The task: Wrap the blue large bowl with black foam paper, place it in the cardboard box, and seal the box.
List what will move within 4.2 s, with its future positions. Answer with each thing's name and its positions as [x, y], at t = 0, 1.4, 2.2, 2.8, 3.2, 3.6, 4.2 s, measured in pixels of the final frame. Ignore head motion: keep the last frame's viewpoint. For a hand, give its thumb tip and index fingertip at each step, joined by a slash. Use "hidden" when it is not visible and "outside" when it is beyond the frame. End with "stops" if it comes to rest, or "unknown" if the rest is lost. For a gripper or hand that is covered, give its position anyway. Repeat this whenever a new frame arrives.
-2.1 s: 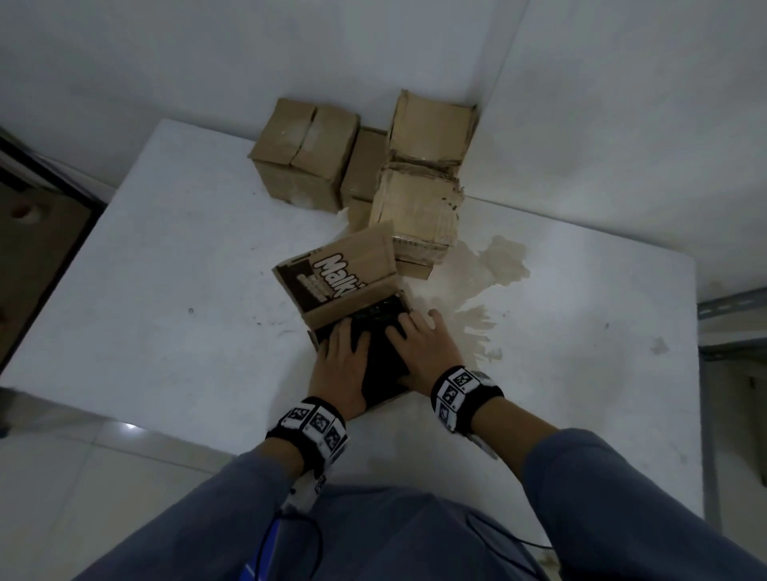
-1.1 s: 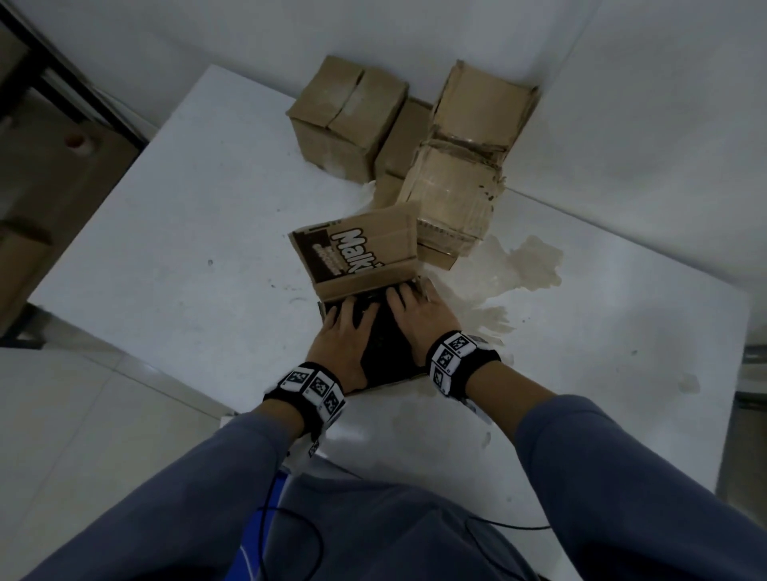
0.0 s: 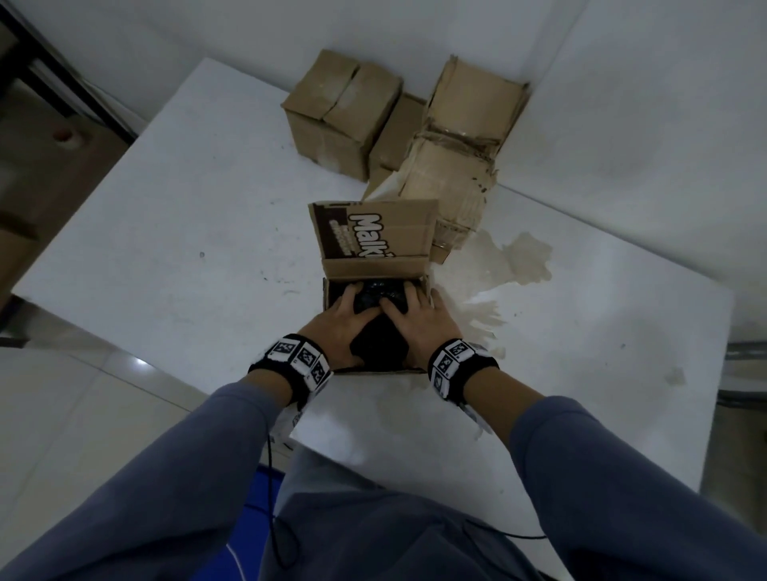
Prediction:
flat cardboard box with white label and printed inner lid: [378, 305] [378, 306] [380, 317] [372, 350] [361, 358] [359, 369] [363, 375]
left hand: [366, 362]/[382, 304] [355, 347]/[381, 298] [368, 367]/[390, 314] [358, 301]/[333, 290] [325, 355]/[320, 336] [363, 351]/[358, 341] [364, 345]/[365, 322]
right hand: [394, 352]/[386, 294] [401, 355]/[393, 291] [385, 370]/[394, 343] [409, 315]/[405, 303] [371, 374]/[376, 355] [370, 362]/[373, 356] [379, 333]/[382, 333]

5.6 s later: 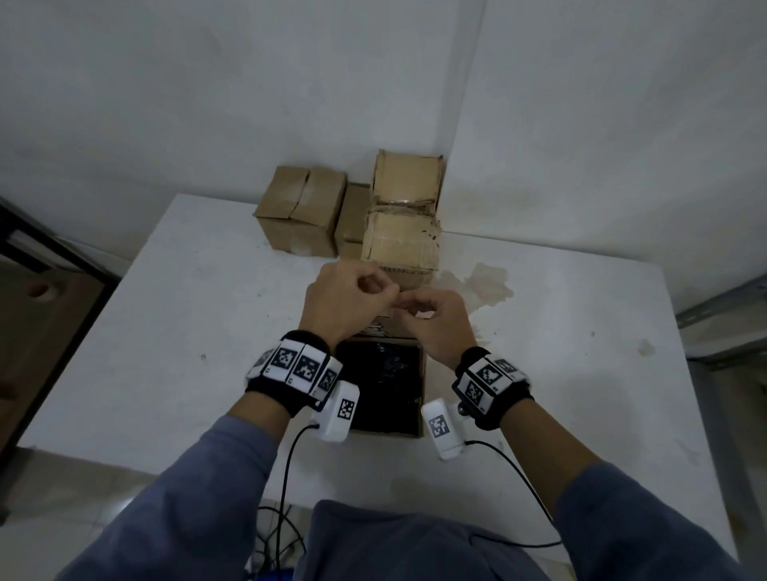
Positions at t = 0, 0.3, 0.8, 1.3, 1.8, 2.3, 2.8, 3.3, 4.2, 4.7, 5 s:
left hand: [398, 286]/[392, 289] [395, 277]/[392, 286] [384, 277]/[386, 290] [387, 277]/[387, 274] [394, 316]/[392, 279] [381, 296]/[392, 280] [400, 297]/[391, 278] [393, 292]/[395, 278] [385, 286]/[394, 284] [391, 289]/[389, 287] [391, 295]/[392, 289]
right hand: [393, 310]/[391, 301] [393, 308]/[393, 306] [392, 310]/[395, 314] [393, 308]/[394, 310] [392, 307]/[392, 308] [394, 306]/[393, 305] [404, 284]/[398, 289] [403, 284]/[399, 292] [406, 287]/[399, 295] [402, 290]/[402, 299] [402, 294]/[398, 303]

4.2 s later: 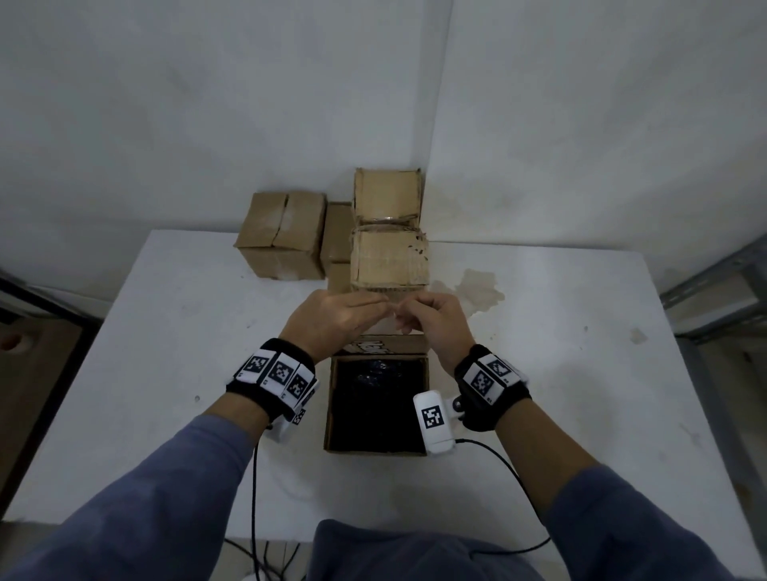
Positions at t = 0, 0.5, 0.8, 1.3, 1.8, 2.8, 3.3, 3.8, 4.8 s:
flat cardboard box with white label and printed inner lid: [378, 393] [374, 392] [374, 394] [376, 395] [386, 406] [396, 420] stops
left hand: [380, 311]/[388, 308] [386, 313]/[384, 311] [387, 319]/[387, 312] [392, 325]/[384, 318] [386, 330]/[386, 335] [381, 358]/[390, 367] [375, 353]/[384, 363] [371, 353]/[378, 362] [386, 364]/[378, 351]
right hand: [401, 308]/[395, 318] [397, 312]/[399, 323] [397, 316]/[395, 327] [396, 314]/[394, 323] [394, 332]/[391, 338] [391, 357]/[390, 364] [391, 355]/[390, 363] [389, 351]/[391, 359] [394, 349]/[393, 355]

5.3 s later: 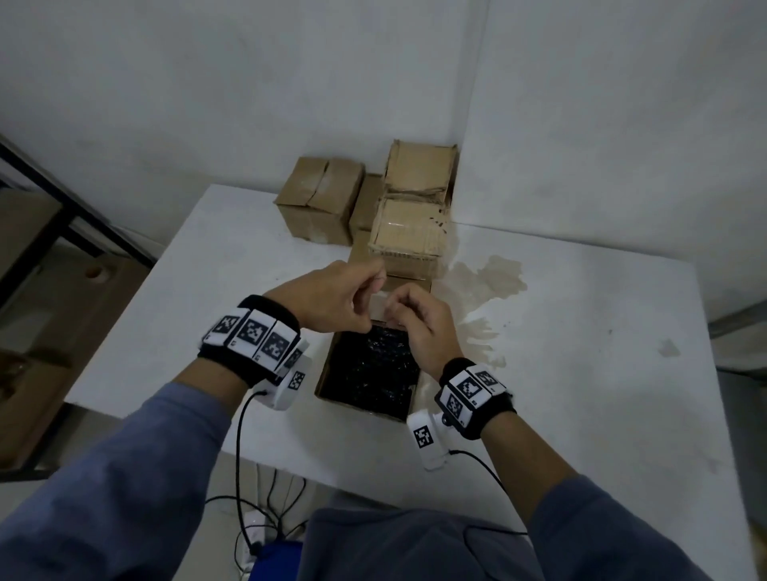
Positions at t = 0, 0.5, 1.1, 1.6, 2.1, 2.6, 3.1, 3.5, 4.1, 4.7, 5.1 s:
flat cardboard box with white label and printed inner lid: [372, 363] [366, 352] [364, 344] [362, 341] [362, 340] [360, 357] [363, 374] [365, 373] stops
left hand: [367, 321]/[372, 295] [360, 300]/[376, 272] [368, 250]/[366, 238] [368, 265]/[371, 265] [362, 275]/[364, 274] [326, 329]/[297, 329] [350, 423]/[328, 413] [352, 422]/[335, 419] [353, 422]/[336, 424] [352, 415]/[338, 405] [351, 406]/[345, 385]
right hand: [390, 309]/[389, 311] [370, 308]/[378, 306] [378, 286]/[376, 282] [378, 279]/[378, 279] [381, 285]/[385, 284] [361, 358]/[368, 363] [367, 430]/[362, 409] [364, 405]/[356, 376] [363, 399]/[361, 375] [361, 396]/[361, 372] [367, 400]/[361, 374]

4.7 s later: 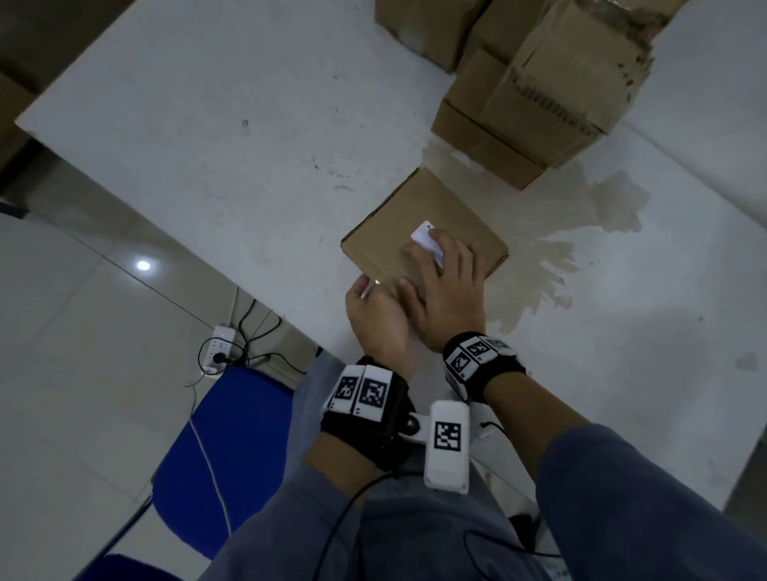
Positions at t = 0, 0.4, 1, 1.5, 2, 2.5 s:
flat cardboard box with white label and printed inner lid: [424, 246] [426, 246] [434, 238] [402, 204] [370, 67] [388, 46]
left hand: [386, 292]/[371, 274] [389, 282]/[390, 255] [393, 278]/[398, 295] [364, 266]/[385, 204] [339, 141]/[369, 78] [368, 111]/[388, 49]
right hand: [405, 275]/[412, 247] [412, 283]/[413, 249] [414, 277]/[415, 245] [404, 222]/[470, 177] [359, 114]/[374, 83] [357, 97]/[408, 44]

